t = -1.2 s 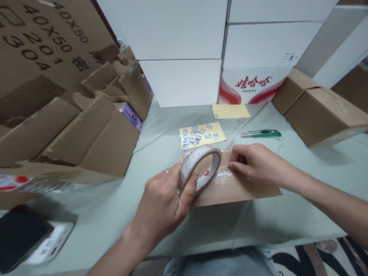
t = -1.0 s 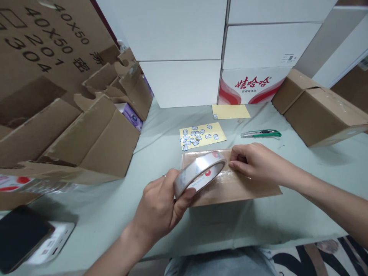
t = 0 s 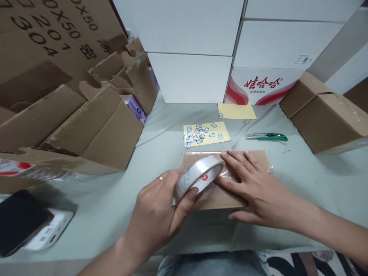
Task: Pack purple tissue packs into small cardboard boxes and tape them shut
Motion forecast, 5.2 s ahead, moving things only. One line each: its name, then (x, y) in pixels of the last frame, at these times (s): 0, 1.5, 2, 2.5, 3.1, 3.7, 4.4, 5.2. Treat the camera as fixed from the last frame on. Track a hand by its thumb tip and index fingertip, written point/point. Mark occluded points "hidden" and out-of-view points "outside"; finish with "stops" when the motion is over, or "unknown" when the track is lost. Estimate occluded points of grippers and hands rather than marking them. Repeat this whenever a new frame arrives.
roll of clear tape: (200, 177) (186, 179) (187, 180) (164, 141) (168, 147) stops
green utility knife: (268, 137) (269, 194) (248, 199) (263, 137) (262, 146) stops
small cardboard box: (227, 181) (228, 180) (228, 180) (228, 180) (224, 178) (232, 178) (206, 184) (207, 192)
small blue-bordered sticker: (220, 136) (220, 136) (220, 136) (220, 136) (220, 136) (220, 136) (221, 139) (257, 138)
left hand: (195, 185)/(188, 186) (169, 190)/(177, 181) (167, 195)/(176, 187) (153, 132)/(158, 140) (165, 142)/(162, 138) (217, 222)/(221, 177) (191, 206)/(220, 154) (173, 211)/(202, 153)
right hand: (228, 215)/(211, 176) (282, 203)/(272, 186) (258, 214)/(249, 199) (266, 142)/(268, 139) (238, 215)/(220, 169) (223, 132)/(223, 131) (216, 136)/(216, 133) (255, 133)/(253, 139)

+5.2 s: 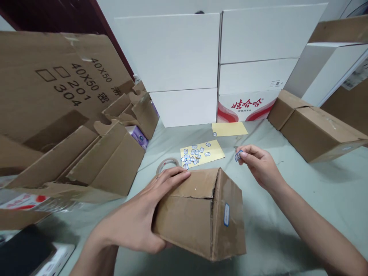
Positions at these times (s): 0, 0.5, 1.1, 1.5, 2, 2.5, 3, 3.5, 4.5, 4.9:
small cardboard box: (198, 211) (196, 215) (193, 195) (193, 221) (215, 230) (220, 243) (228, 241) (228, 229) (193, 206) (197, 191)
small blue-bordered sticker: (237, 156) (229, 199) (246, 162) (242, 165) (222, 159) (227, 192) (240, 265) (242, 265) hidden hidden
left hand: (169, 233)/(190, 174) (167, 237)/(186, 176) (199, 214)/(195, 164) (143, 226)/(153, 186) outside/(178, 224) (207, 231)/(212, 216) (215, 237)/(217, 219) (216, 241)/(218, 221) (153, 211)/(168, 193) (204, 226)/(196, 171)
right hand: (237, 152)/(238, 156) (229, 191)/(235, 202) (234, 205)/(253, 164) (238, 189)/(249, 162) (225, 163)/(231, 153) (306, 255)/(309, 264) (245, 254)/(245, 263) (240, 251)/(270, 224) outside (240, 206)/(233, 191)

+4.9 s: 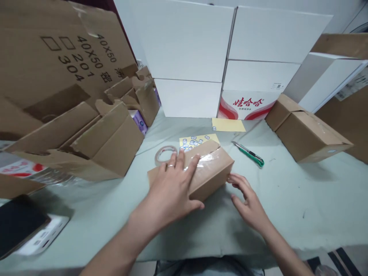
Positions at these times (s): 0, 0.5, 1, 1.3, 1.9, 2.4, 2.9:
long blue-bordered label: hidden hidden (219, 189) (220, 190) (223, 144) (224, 129) (219, 129)
left hand: (200, 205)/(196, 156) (173, 195)/(189, 156) (163, 197)/(184, 160) (162, 198)/(183, 160) (163, 202)/(191, 162) (177, 209)/(207, 169) (187, 197)/(207, 165)
right hand: (234, 192)/(228, 178) (231, 195)/(226, 188) (225, 188)/(224, 175) (226, 184)/(225, 178) (228, 184)/(234, 189) (219, 125)/(220, 123) (212, 126)/(213, 122)

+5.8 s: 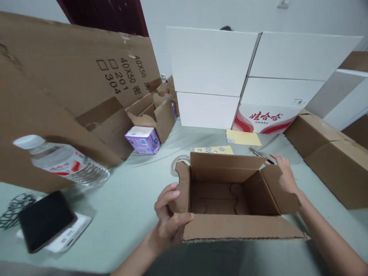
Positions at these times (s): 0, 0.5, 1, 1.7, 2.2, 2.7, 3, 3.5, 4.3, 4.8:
roll of clear tape: (180, 163) (180, 163) (180, 163) (180, 163) (180, 163) (180, 163) (180, 163) (180, 163) (180, 163) (184, 156)
small cardboard box: (233, 195) (243, 197) (237, 193) (237, 193) (237, 193) (225, 191) (214, 192) (235, 202) (238, 203) (242, 202)
purple tissue pack: (143, 140) (143, 140) (184, 153) (245, 171) (225, 199) (225, 199) (225, 199) (225, 199) hidden hidden
left hand: (187, 213)/(189, 217) (147, 185)/(98, 182) unknown
right hand: (266, 162)/(266, 157) (289, 182)/(277, 171) (310, 195)/(296, 178) (262, 216)/(282, 136) (274, 196)/(268, 153) (275, 189)/(262, 163) (254, 187)/(242, 154) (269, 183)/(260, 177) (271, 200)/(262, 195) (271, 200)/(262, 195)

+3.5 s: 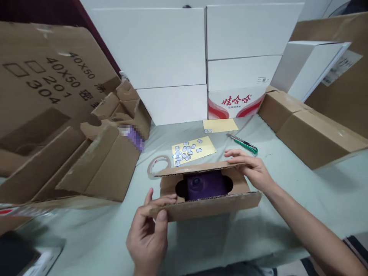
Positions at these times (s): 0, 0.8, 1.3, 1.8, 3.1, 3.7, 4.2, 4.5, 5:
roll of clear tape: (159, 166) (159, 166) (153, 158) (185, 176) (191, 159) (181, 175) (180, 181) (174, 183) (174, 185)
small cardboard box: (207, 192) (216, 190) (219, 189) (212, 187) (201, 194) (205, 191) (210, 192) stops
left hand: (164, 209)/(165, 213) (140, 191)/(145, 173) (152, 167)/(157, 167) (181, 193)/(191, 182) (168, 170)/(174, 151) (166, 170)/(174, 156) (167, 181)/(175, 163) (169, 182)/(169, 179) (163, 190)/(167, 180)
right hand: (235, 166)/(226, 163) (242, 181)/(234, 178) (242, 180)/(235, 178) (231, 177)/(226, 175) (212, 158)/(214, 164) (222, 177)/(217, 187) (215, 179)/(213, 184) (210, 176)/(212, 181) (212, 175)/(206, 183)

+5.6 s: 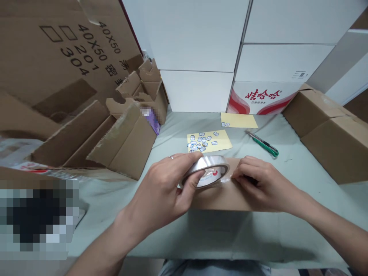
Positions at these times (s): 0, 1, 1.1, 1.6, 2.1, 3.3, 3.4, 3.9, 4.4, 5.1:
roll of clear tape: (205, 172) (185, 172) (180, 175) (191, 179) (192, 178) (187, 174) (188, 176) (182, 178) (169, 149) (167, 147)
green utility knife: (263, 144) (263, 144) (263, 144) (263, 144) (263, 144) (255, 191) (254, 194) (242, 204) (266, 145) (259, 150)
small cardboard box: (227, 188) (220, 184) (219, 185) (221, 184) (221, 183) (225, 185) stops
left hand: (199, 169)/(204, 158) (184, 165)/(183, 165) (181, 168)/(178, 172) (186, 185)/(189, 179) (184, 184)/(190, 187) (174, 182)/(176, 179) (174, 182)/(176, 179) (168, 181)/(171, 180) (159, 143)/(164, 147) (182, 175)/(186, 154)
right hand: (240, 175)/(235, 183) (238, 178)/(232, 182) (238, 185)/(229, 181) (219, 228)/(212, 180) (242, 220)/(230, 176) (261, 207)/(256, 198) (260, 207)/(255, 202) (248, 212)/(245, 211) (268, 151)/(269, 148) (216, 143)/(217, 140)

